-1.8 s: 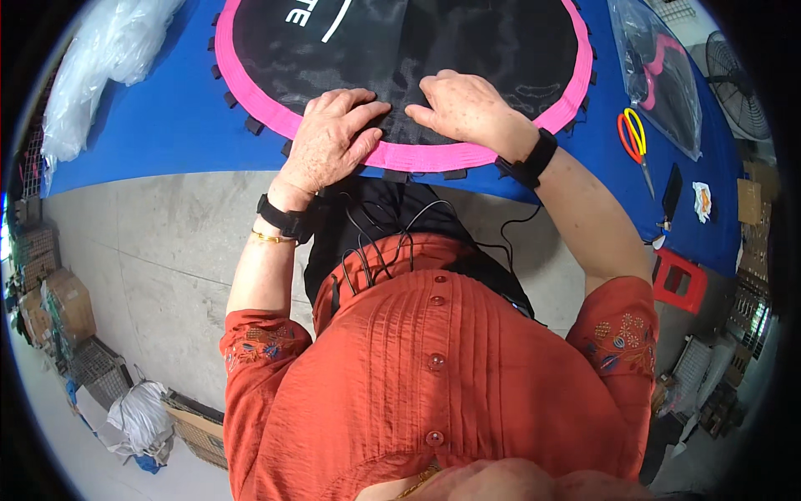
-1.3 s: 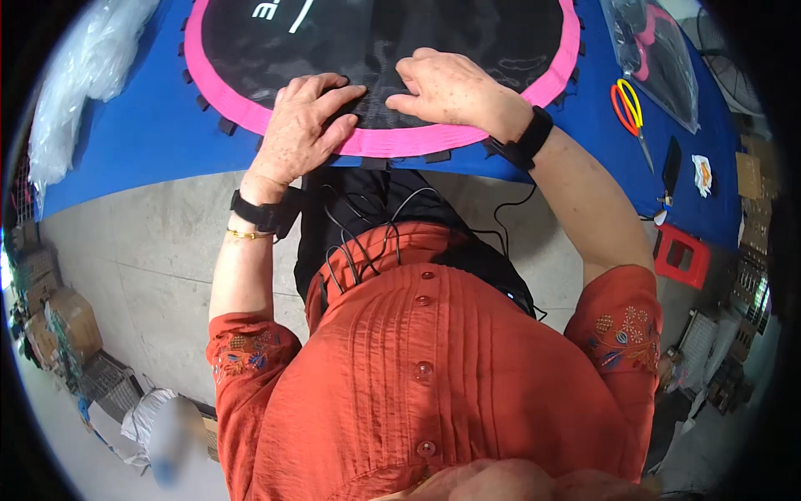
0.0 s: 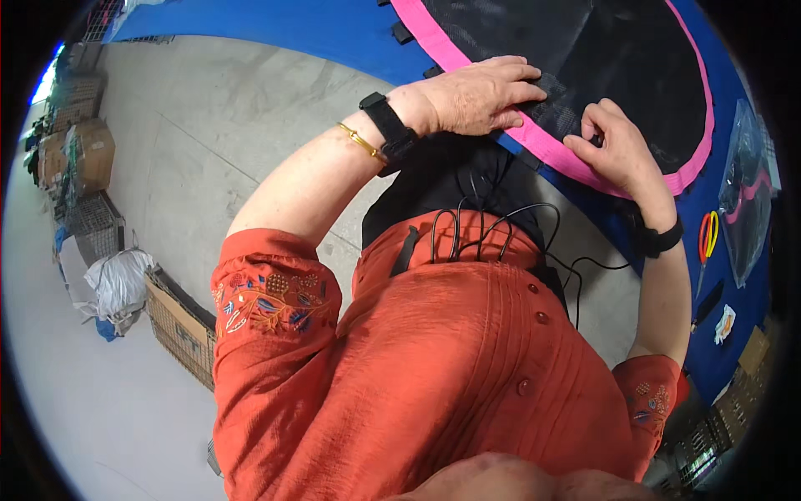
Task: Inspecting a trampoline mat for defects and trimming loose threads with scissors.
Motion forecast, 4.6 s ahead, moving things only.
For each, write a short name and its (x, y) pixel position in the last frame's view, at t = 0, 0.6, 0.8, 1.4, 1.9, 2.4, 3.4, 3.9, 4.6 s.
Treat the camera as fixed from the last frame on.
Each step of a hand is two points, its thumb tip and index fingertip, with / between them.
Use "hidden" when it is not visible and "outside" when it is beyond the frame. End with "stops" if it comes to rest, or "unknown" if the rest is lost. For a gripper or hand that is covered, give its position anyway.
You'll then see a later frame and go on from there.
left hand: (519, 122)/(545, 96) (525, 123)/(539, 92) (524, 122)/(544, 89) (522, 124)/(549, 88) (501, 94)/(510, 46) (435, 36)/outside (518, 103)/(542, 72) (514, 107)/(538, 68) (517, 123)/(530, 65)
right hand: (571, 143)/(596, 139) (567, 157)/(582, 147) (590, 175)/(602, 161) (596, 234)/(626, 187) (592, 240)/(619, 186) (596, 239)/(615, 189) (599, 237)/(618, 187) stops

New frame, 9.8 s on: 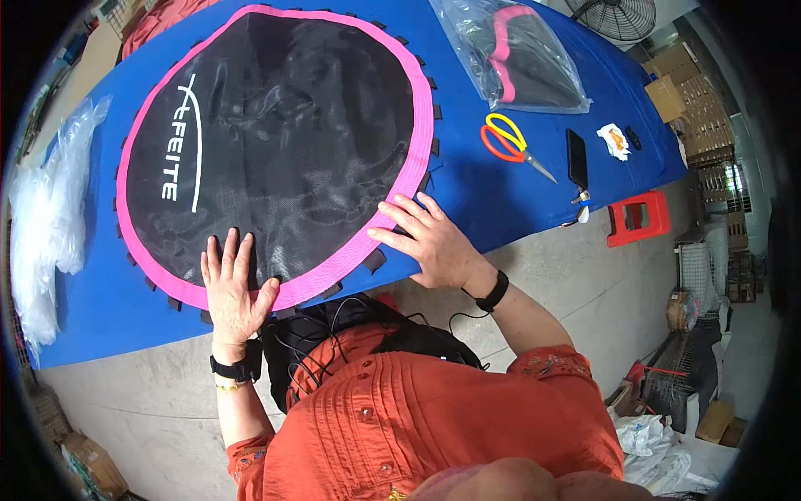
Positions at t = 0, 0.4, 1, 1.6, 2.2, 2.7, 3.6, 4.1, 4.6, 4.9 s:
scissors with red and yellow handles: (518, 149) (518, 149) (518, 149) (519, 145) (515, 162) (393, 188) (391, 175) (379, 191) (381, 178) (364, 194)
right hand: (401, 265)/(372, 232) (405, 267)/(375, 232) (465, 177)/(471, 141) (493, 156)/(530, 118) (494, 172)/(527, 122) (381, 204)/(391, 136) (381, 187)/(388, 130) (369, 204)/(376, 144) (369, 195)/(376, 138) (356, 204)/(360, 146)

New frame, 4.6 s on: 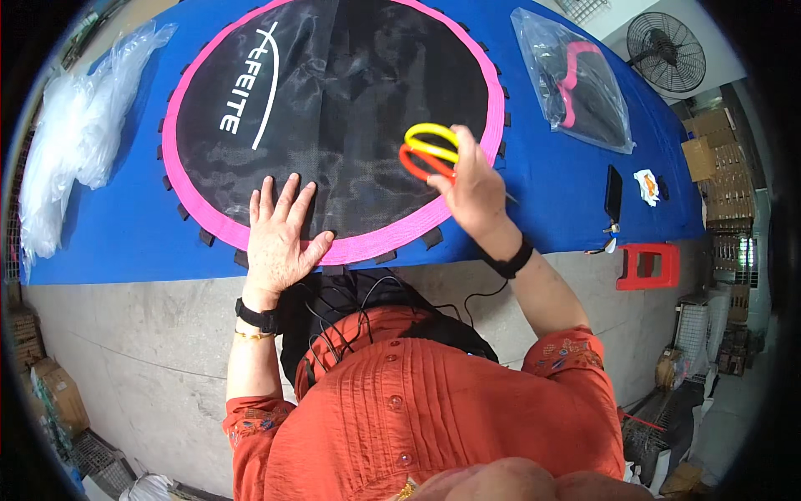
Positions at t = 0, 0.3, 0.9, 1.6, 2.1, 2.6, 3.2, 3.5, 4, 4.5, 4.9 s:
scissors with red and yellow handles: (452, 164) (434, 175) (464, 168) (450, 180) (447, 181) (430, 163) (433, 125) (375, 158) (431, 176) (442, 180) (495, 135)
right hand: (432, 179)/(455, 127) (418, 184)/(439, 130) (449, 182)/(472, 130) (432, 193)/(458, 138) (431, 196)/(450, 139) (412, 185)/(427, 128) (413, 140)/(435, 90) (365, 174)/(376, 117) (420, 186)/(437, 130) (428, 192)/(446, 138) (481, 143)/(505, 105)

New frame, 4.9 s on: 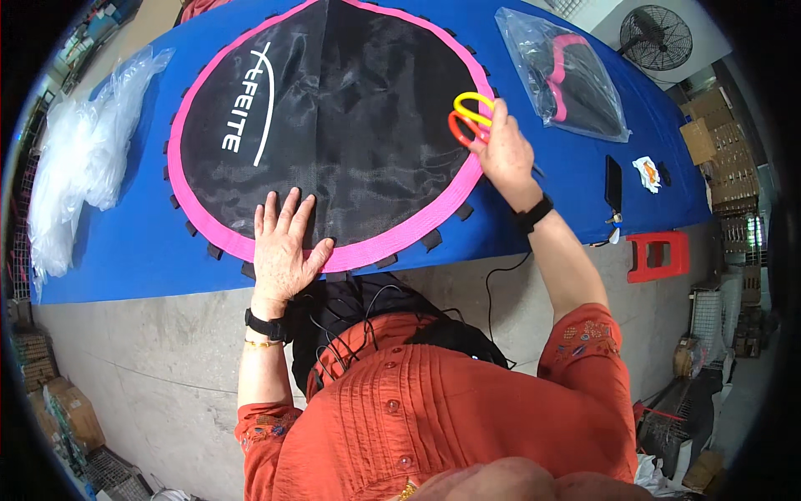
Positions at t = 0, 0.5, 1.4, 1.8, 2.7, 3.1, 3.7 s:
scissors with red and yellow handles: (487, 134) (465, 153) (433, 176) (387, 205) (342, 200) (354, 213) (479, 156)
left hand: (330, 241)/(308, 197) (331, 240)/(308, 197) (325, 238)/(305, 201) (315, 236)/(302, 211) (302, 238)/(297, 229) (290, 238)/(293, 228) (287, 243)/(289, 232)
right hand: (475, 144)/(495, 104) (444, 169)/(467, 120) (421, 199)/(431, 142) (382, 223)/(380, 162) (336, 215)/(328, 153) (352, 226)/(344, 165) (459, 166)/(490, 124)

